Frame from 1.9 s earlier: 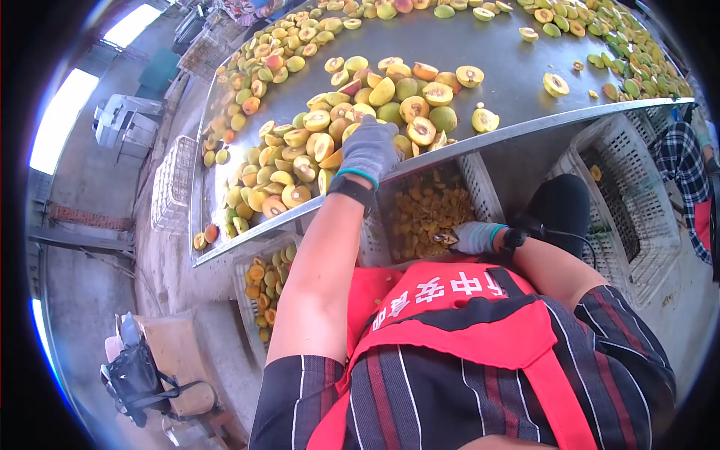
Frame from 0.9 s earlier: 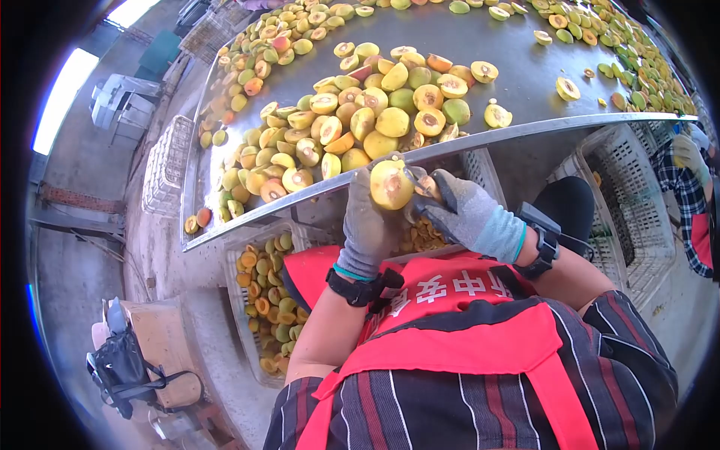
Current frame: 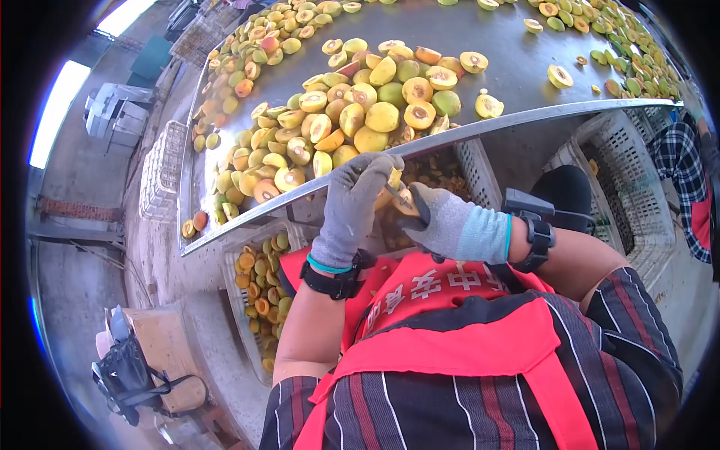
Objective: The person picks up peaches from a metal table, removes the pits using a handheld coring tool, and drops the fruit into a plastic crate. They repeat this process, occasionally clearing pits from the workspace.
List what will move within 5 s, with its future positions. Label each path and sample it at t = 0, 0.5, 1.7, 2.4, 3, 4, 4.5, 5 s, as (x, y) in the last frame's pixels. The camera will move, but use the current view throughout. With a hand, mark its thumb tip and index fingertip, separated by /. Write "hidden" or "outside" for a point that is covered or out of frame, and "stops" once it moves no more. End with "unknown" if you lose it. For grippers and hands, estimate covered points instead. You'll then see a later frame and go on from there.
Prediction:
wooden-handled coring tool: (409, 206) (424, 222) (459, 194) (414, 191) (407, 209) (415, 191) (403, 194) (403, 226)
yellow peach half: (391, 180) (410, 193) hidden hidden hidden hidden hidden hidden
pale yellow peach half: (322, 164) (322, 164) (312, 153) (357, 193) (376, 185) (365, 191) (374, 188) (380, 194)
left hand: (379, 161)/(397, 162) (401, 179)/(418, 182) (306, 150)/(308, 152) (328, 172)/(376, 171) (353, 178)/(376, 162) (329, 188)/(372, 168) (350, 174)/(378, 158) (398, 180)/(409, 187)
right hand: (393, 224)/(393, 208) (408, 241)/(417, 243) (439, 193)/(440, 203) (404, 203)/(402, 196) (393, 228)/(393, 213) (406, 213)/(416, 192) (396, 217)/(395, 185) (401, 247)/(407, 238)

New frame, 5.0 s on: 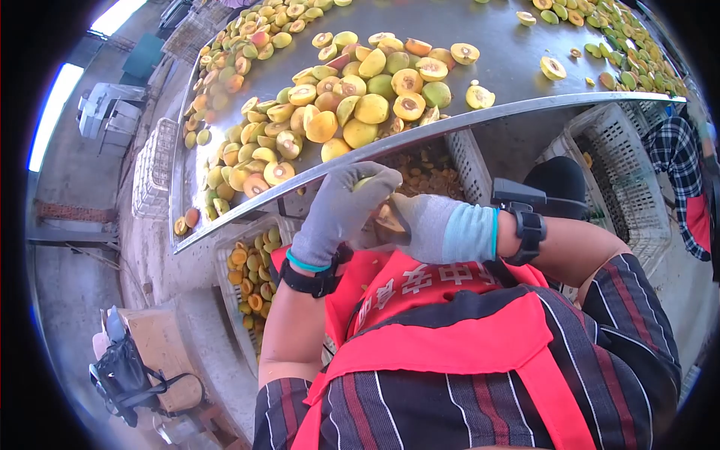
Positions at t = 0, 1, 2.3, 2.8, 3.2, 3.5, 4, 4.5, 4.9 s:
wooden-handled coring tool: (390, 217) (460, 187) (390, 183) (380, 207) (396, 222) (406, 207) (457, 178) (418, 188) (377, 173)
yellow peach half: (279, 173) (279, 173) (348, 187) (359, 185) (378, 190) (375, 167) hidden hidden hidden
red-blushed peach half: (257, 186) (257, 186) (257, 186) (257, 186) (257, 186) (257, 186) (257, 186) (249, 170) (322, 185)
left hand: (385, 171)/(396, 178) (241, 212)/(240, 211) (318, 172)/(345, 149) (342, 169)/(359, 159) (379, 169)/(396, 166) (355, 143)/(383, 135) (226, 211)/(219, 207) (266, 172)/(245, 161) (300, 175)/(333, 155)
right hand: (389, 239)/(395, 230) (442, 185)/(449, 196) (382, 206)/(383, 183) (365, 227)/(364, 203) (377, 239)/(389, 245) (388, 201)/(397, 219) (447, 170)/(450, 185) (404, 194)/(408, 201) (357, 193)/(361, 183)

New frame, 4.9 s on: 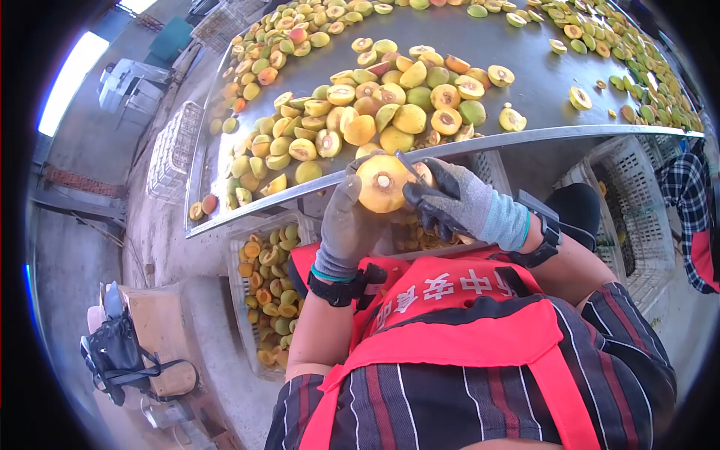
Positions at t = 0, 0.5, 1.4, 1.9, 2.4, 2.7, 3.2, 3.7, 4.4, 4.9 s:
wooden-handled coring tool: (425, 180) (417, 202) (444, 224) (449, 226) (485, 220) (483, 215) (435, 209) (433, 214) (459, 234) (485, 217)
red-blushed peach half: (382, 183) (399, 192) (421, 187) (400, 169) hidden hidden hidden hidden hidden hidden
orange-yellow peach half: (359, 129) (359, 129) (359, 129) (359, 129) (359, 129) (366, 123) (401, 188) (413, 185) (427, 187) hidden
left hand: (352, 172)/(381, 157) (364, 172)/(387, 157) (420, 169)/(431, 164) (354, 150)/(393, 141) (281, 178)/(272, 168) (373, 129)/(357, 114) (382, 170)/(394, 151) (392, 166)/(407, 159) (419, 163)/(438, 163) (296, 175)/(287, 172)
right hand: (407, 197)/(407, 188) (406, 226)/(409, 209) (424, 226)/(424, 239) (434, 213)/(435, 235) (471, 204)/(466, 215) (464, 195)/(466, 223) (418, 216)/(422, 220) (414, 217)/(420, 224) (437, 215)/(436, 244) (472, 209)/(471, 227)

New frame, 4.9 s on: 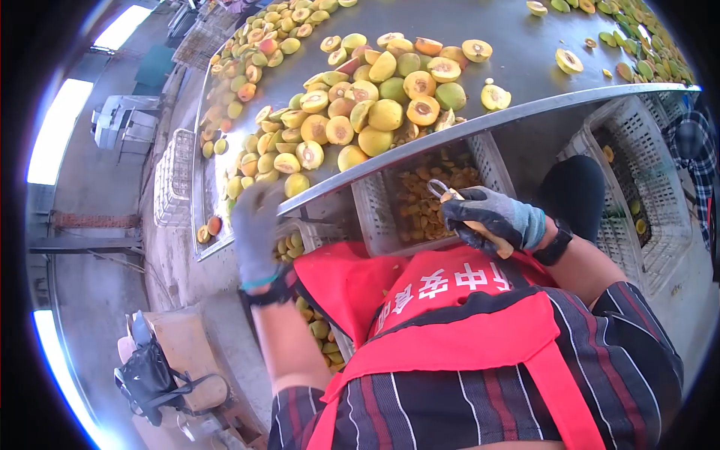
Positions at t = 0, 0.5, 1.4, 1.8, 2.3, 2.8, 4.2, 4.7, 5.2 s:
wooden-handled coring tool: (466, 216) (459, 209) (411, 234) (416, 238) (426, 237) (424, 246) (466, 202) (407, 194) (402, 214)
yellow peach half: (352, 159) (319, 143) (369, 184) (390, 191) (389, 194) (355, 192) hidden hidden hidden
large yellow peach half: (376, 139) (376, 139) (376, 139) (376, 139) (376, 139) (376, 139) (358, 136) (359, 189) (379, 191)
left hand: (275, 196)/(268, 194) (312, 143)/(324, 140) (349, 183)/(371, 158) (385, 169)/(401, 167) (360, 178)/(390, 160) (324, 176)/(342, 160) (363, 139)/(354, 121) (319, 175)/(348, 147) (354, 176)/(373, 155)
right hand: (448, 210)/(452, 227) (434, 201)/(440, 216) (383, 213)/(391, 244) (383, 219)/(396, 240) (399, 204)/(422, 241) (401, 224)/(405, 256) (439, 184)/(443, 203) (385, 205)/(392, 205) (377, 223)/(386, 221)

